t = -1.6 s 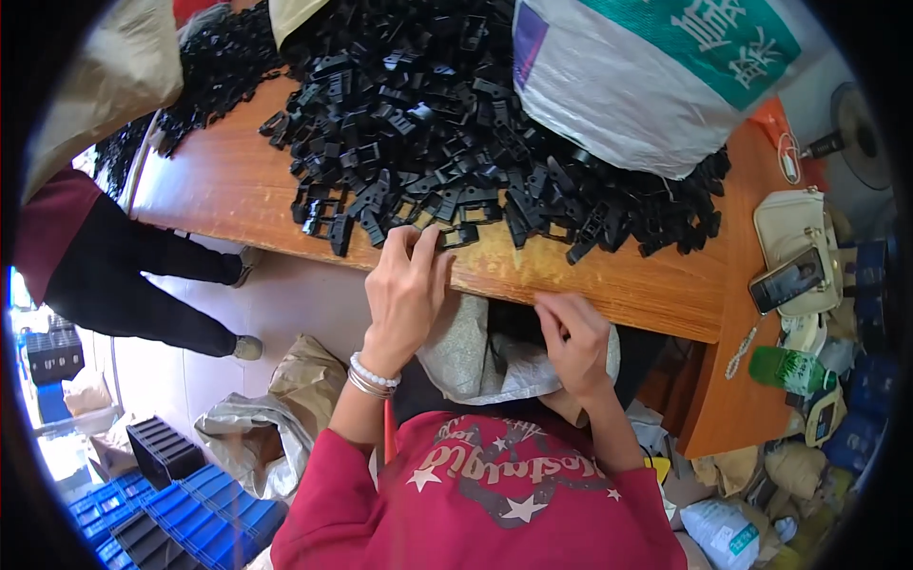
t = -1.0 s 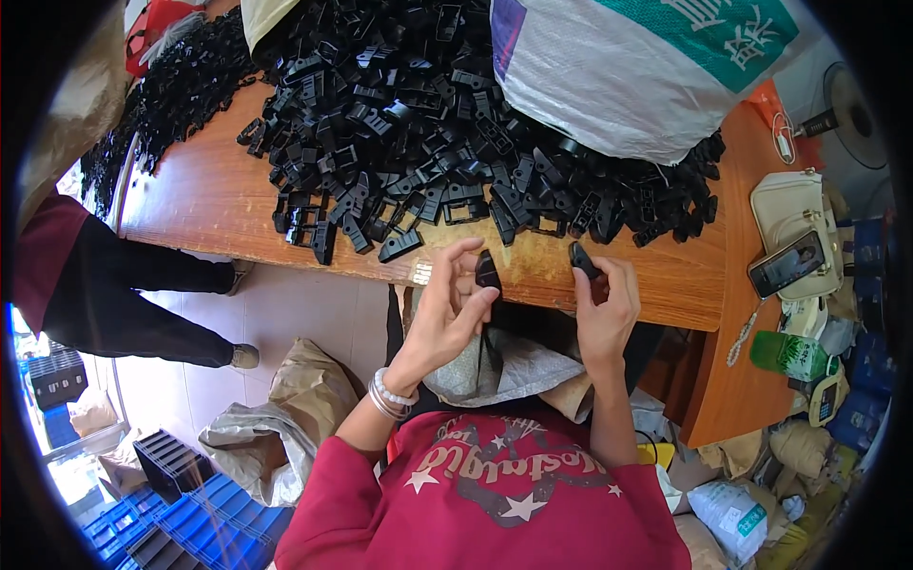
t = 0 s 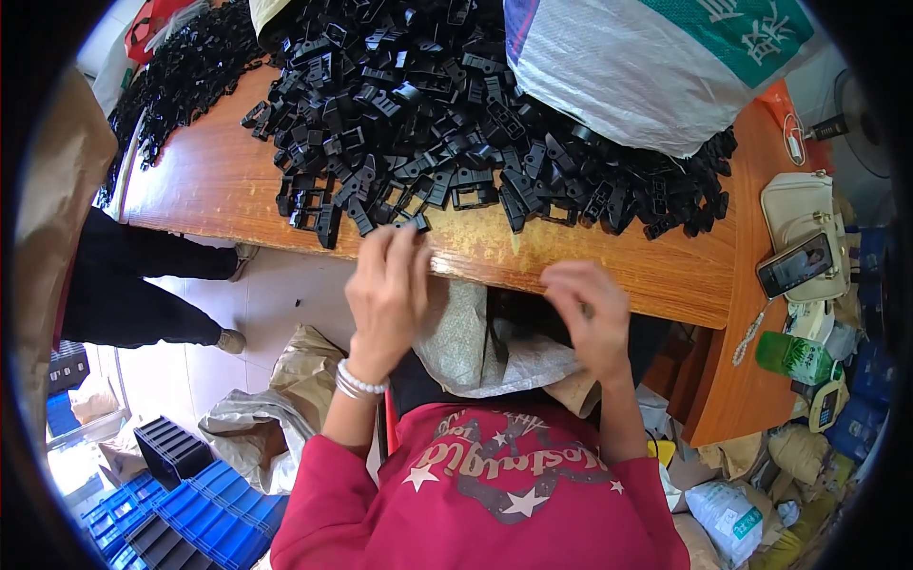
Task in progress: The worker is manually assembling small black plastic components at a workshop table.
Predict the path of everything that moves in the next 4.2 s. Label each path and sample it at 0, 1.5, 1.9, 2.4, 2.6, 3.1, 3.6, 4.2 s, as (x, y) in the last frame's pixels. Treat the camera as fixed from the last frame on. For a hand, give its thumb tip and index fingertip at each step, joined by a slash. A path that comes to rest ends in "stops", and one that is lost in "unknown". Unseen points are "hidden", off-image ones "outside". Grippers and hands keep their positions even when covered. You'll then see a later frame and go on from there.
black plastic buckle frame: (411, 225) (473, 265) (513, 285) (514, 282) (511, 286) (515, 295) hidden hidden
black plastic buckle insert: hidden hidden (610, 225) (552, 246) (527, 277) (530, 296) hidden hidden
black plastic buckle frame: hidden (551, 242) (561, 238) (561, 238) (561, 238) (561, 238) (561, 238) (534, 261)
left hand: (433, 261)/(425, 234) (483, 285)/(471, 253) (514, 305)/(509, 271) (518, 301)/(510, 267) (516, 304)/(511, 270) (516, 313)/(520, 280) (536, 295)/(538, 262) (522, 288)/(524, 268)
right hand: (551, 291)/(551, 273) (563, 250)/(568, 232) (599, 209)/(604, 189) (578, 270)/(577, 248) (550, 296)/(544, 278) (546, 314)/(537, 296) (564, 308)/(566, 295) (614, 255)/(620, 237)

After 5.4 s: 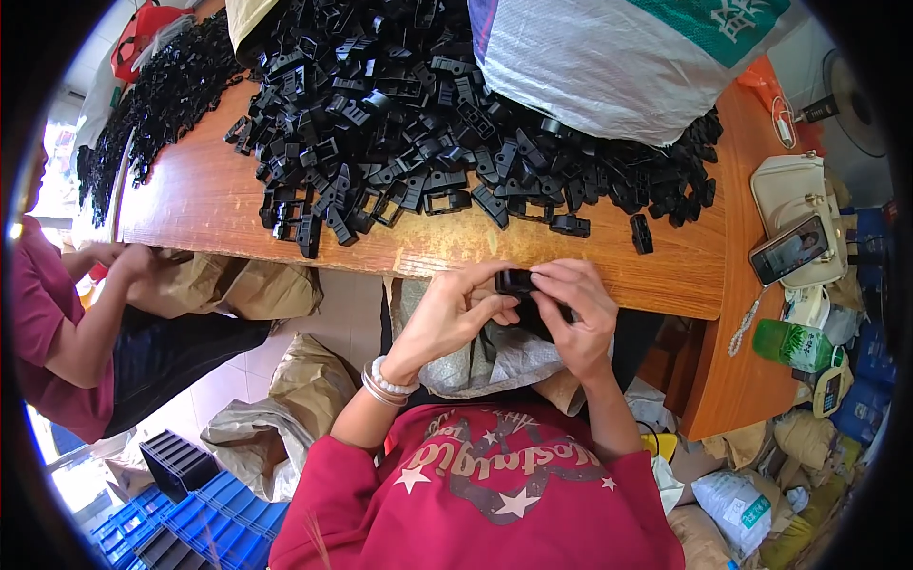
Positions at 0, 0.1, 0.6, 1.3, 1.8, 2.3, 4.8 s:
black plastic buckle frame: (569, 225) (569, 225) (569, 225) (540, 237) (513, 287) (521, 289) hidden
black plastic buckle insert: hidden hidden hidden (590, 230) (527, 278) (534, 286) hidden
left hand: (506, 301)/(512, 271) (512, 301)/(517, 271) (520, 310)/(525, 266) (524, 255)/(529, 234) (520, 303)/(522, 272) (527, 302)/(524, 262) (517, 246)/(511, 215)
right hand: (537, 295)/(538, 278) (538, 297)/(535, 279) (540, 300)/(545, 274) (588, 252)/(597, 236) (543, 292)/(547, 278) (539, 300)/(542, 275) (551, 267)/(549, 255)

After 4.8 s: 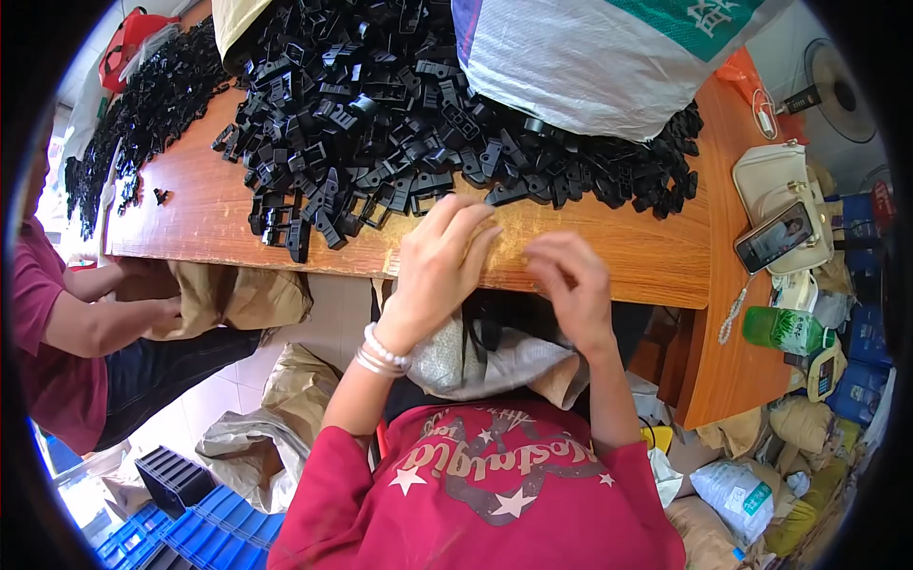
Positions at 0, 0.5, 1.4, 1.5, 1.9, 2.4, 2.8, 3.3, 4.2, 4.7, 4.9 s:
black plastic buckle frame: hidden (544, 257) (529, 273) (532, 272) (519, 281) (516, 287) hidden hidden hidden hidden hidden
black plastic buckle insert: hidden hidden (569, 218) (579, 231) (534, 279) (532, 287) hidden hidden hidden hidden hidden
black plastic buckle frame: hidden hidden (436, 202) (436, 202) (436, 202) (436, 202) (436, 202) (442, 206) (421, 257) (455, 274) (483, 289)
black plastic buckle insert: hidden hidden (478, 218) (478, 218) (478, 218) (478, 218) (478, 218) (478, 218) (447, 239) (470, 270) (499, 288)
left hand: (505, 244)/(498, 214) (525, 255)/(537, 241) (518, 278)/(534, 255) (527, 288)/(537, 258) (522, 296)/(527, 270) (514, 305)/(521, 264) (498, 250)/(478, 220) (436, 222)/(427, 213) (427, 272)/(413, 244) (462, 291)/(456, 248) (487, 304)/(485, 262)
right hand: (539, 264)/(537, 252) (559, 183)/(571, 161) (574, 235)/(583, 210) (572, 250)/(581, 224) (547, 292)/(547, 276) (530, 301)/(536, 269) (549, 291)/(551, 275) (547, 249)/(546, 235) (465, 253)/(458, 228) (479, 289)/(477, 249) (508, 297)/(506, 271)

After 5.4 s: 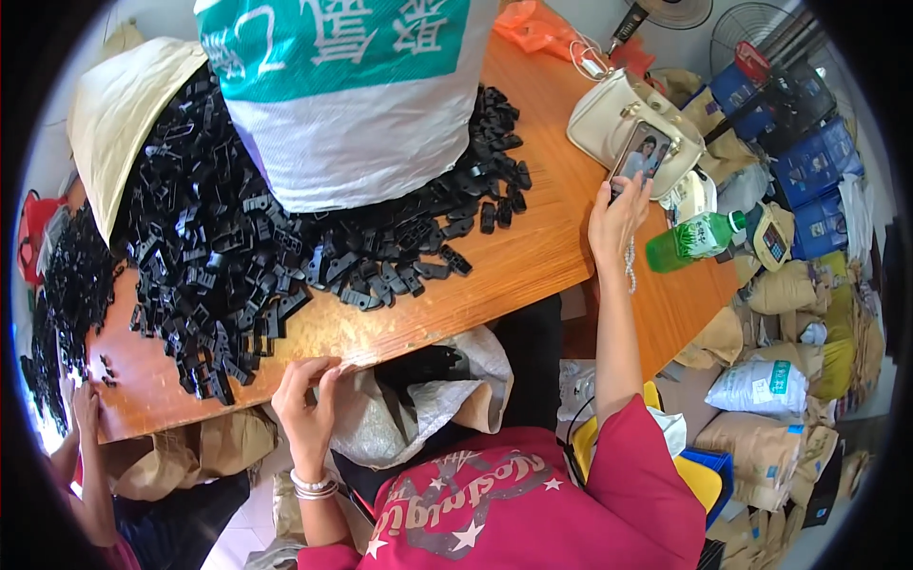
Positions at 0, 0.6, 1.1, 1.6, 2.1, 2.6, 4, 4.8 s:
black plastic buckle frame: (292, 304) (307, 320) (319, 333) (311, 355) (348, 369) (351, 366) (371, 377) hidden
black plastic buckle insert: hidden hidden hidden (381, 291) (392, 313) (377, 312) (386, 371) hidden
black plastic buckle frame: hidden hidden (351, 307) (339, 320) (339, 320) (339, 320) (339, 320) (324, 351)
left hand: (332, 372)/(326, 366) (301, 327)/(292, 302) (329, 356)/(318, 334) (316, 365)/(301, 358) (369, 376)/(345, 355) (366, 374)/(349, 349) (381, 375)/(357, 347) (350, 343)/(328, 323)
right hand: (604, 186)/(616, 179) (488, 249)/(492, 244) (365, 321)/(363, 311) (393, 302)/(384, 291) (402, 322)/(392, 301) (381, 318)/(370, 297) (400, 380)/(395, 360) (388, 306)/(400, 289)

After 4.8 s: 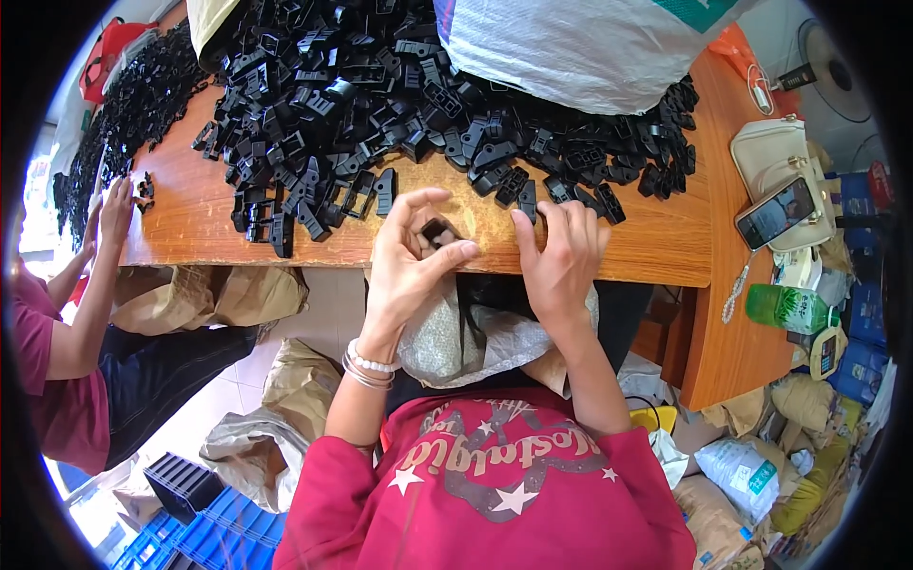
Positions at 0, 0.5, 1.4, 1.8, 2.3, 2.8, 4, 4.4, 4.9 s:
black plastic buckle frame: (438, 235) (476, 248) hidden hidden hidden hidden hidden hidden hidden
black plastic buckle insert: (526, 201) (494, 245) hidden hidden hidden hidden hidden hidden hidden
black plastic buckle frame: (385, 191) (385, 191) (393, 180) (443, 226) (458, 240) (452, 248) hidden hidden hidden
black plastic buckle insert: (511, 185) (511, 185) (511, 185) (495, 222) (473, 235) (473, 248) hidden hidden hidden
black plastic buckle frame: hidden hidden hidden (357, 195) (357, 195) (357, 195) (436, 239) (462, 248) (467, 264)
black plastic buckle insert: hidden hidden (491, 178) (491, 178) (491, 178) (491, 178) (497, 212) (479, 243) (487, 261)
left hand: (472, 238)/(453, 206) (485, 264)/(485, 240) (400, 200)/(382, 190) (438, 232)/(423, 206) (469, 256)/(455, 221) (467, 260)/(460, 230) (454, 254)/(443, 217) (475, 265)/(478, 245) (476, 279)/(468, 230)
right hand: (522, 217)/(542, 206) (506, 262)/(514, 244) (523, 223)/(517, 200) (496, 240)/(507, 215) (492, 250)/(493, 226) (485, 266)/(486, 241) (503, 232)/(510, 207) (498, 258)/(494, 239) (493, 267)/(491, 241)

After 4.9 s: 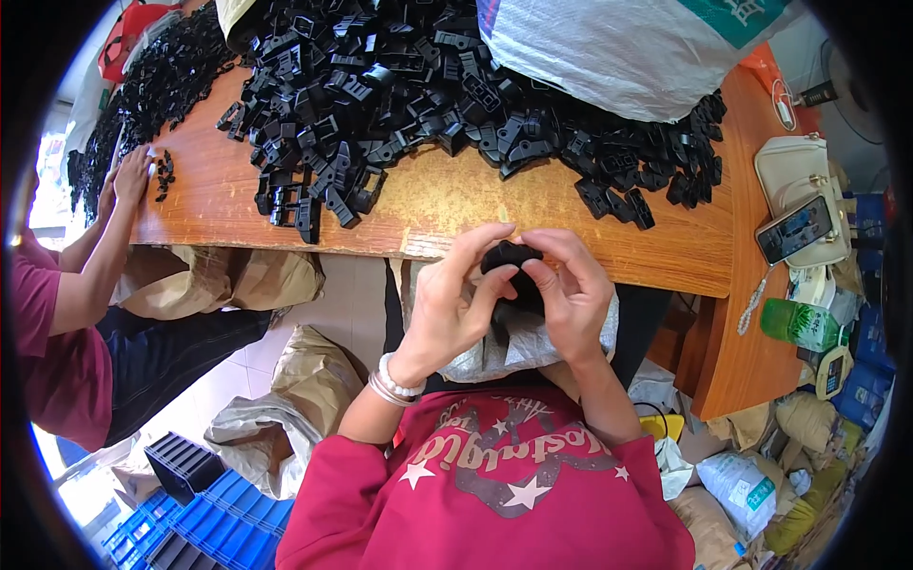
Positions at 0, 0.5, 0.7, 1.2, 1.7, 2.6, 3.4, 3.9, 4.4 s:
black plastic buckle frame: hidden hidden hidden hidden (495, 236) (517, 258) hidden hidden hidden
black plastic buckle insert: hidden hidden hidden hidden (543, 210) (536, 260) hidden hidden hidden
black plastic buckle frame: hidden hidden hidden hidden (442, 161) (442, 161) (492, 228) (528, 269) (530, 265)
black plastic buckle insert: hidden hidden hidden hidden hidden hidden (555, 220) (552, 256) (546, 261)
left hand: (507, 275)/(503, 225) (367, 184)/(315, 134) (383, 186)/(320, 141) (458, 182)/(478, 141) (478, 236)/(496, 209) (522, 270)/(516, 215) (486, 243)/(478, 238) (535, 291)/(531, 249) (531, 285)/(539, 238)
right hand: (524, 264)/(525, 238) (435, 290)/(424, 272) (431, 281)/(418, 262) (542, 189)/(536, 162) (547, 229)/(555, 201) (537, 279)/(541, 251) (558, 241)/(571, 221) (564, 276)/(570, 258) (552, 280)/(558, 246)

